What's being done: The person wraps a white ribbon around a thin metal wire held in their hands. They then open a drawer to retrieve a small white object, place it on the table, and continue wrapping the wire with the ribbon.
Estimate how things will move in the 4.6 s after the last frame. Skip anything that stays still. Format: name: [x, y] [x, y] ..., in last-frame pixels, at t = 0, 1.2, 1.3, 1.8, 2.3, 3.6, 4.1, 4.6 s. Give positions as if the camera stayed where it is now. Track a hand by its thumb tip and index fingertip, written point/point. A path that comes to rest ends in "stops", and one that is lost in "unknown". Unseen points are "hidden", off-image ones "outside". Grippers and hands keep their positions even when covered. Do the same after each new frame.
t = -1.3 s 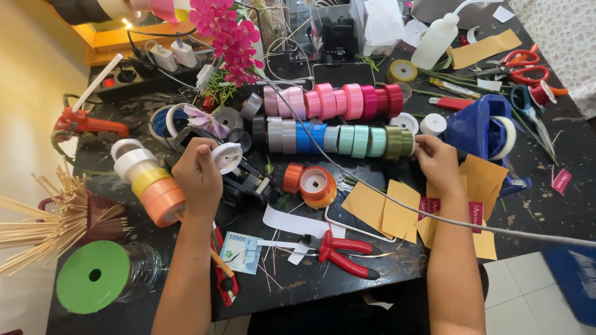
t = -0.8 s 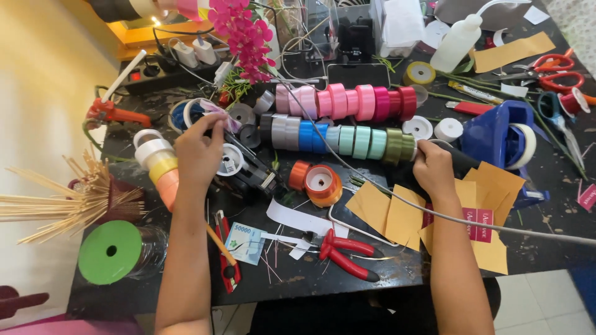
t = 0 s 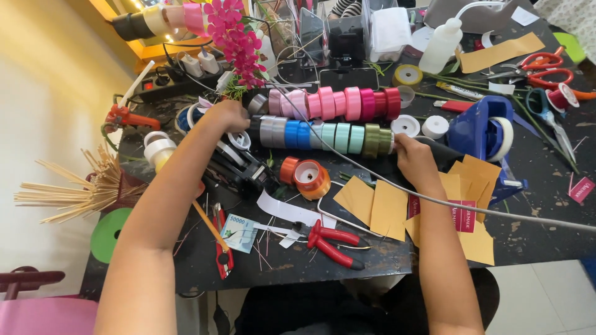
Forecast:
stack of black, silver, blue and green ribbon rolls: [322, 136] [372, 193] [373, 212] [335, 307] outside [370, 257] [355, 287] [372, 251]
white round plastic spool cap: [239, 140] [242, 236] [241, 253] [242, 321] outside outside outside outside
left hand: [248, 123]/[244, 124] [261, 199]/[268, 184] [262, 218]/[270, 201] [237, 297]/[243, 293] [250, 320]/[255, 317] [306, 329]/[313, 290] outside outside
right hand: [398, 143]/[392, 142] [490, 198]/[474, 193] [486, 219]/[477, 213] [417, 318]/[408, 311] outside unknown

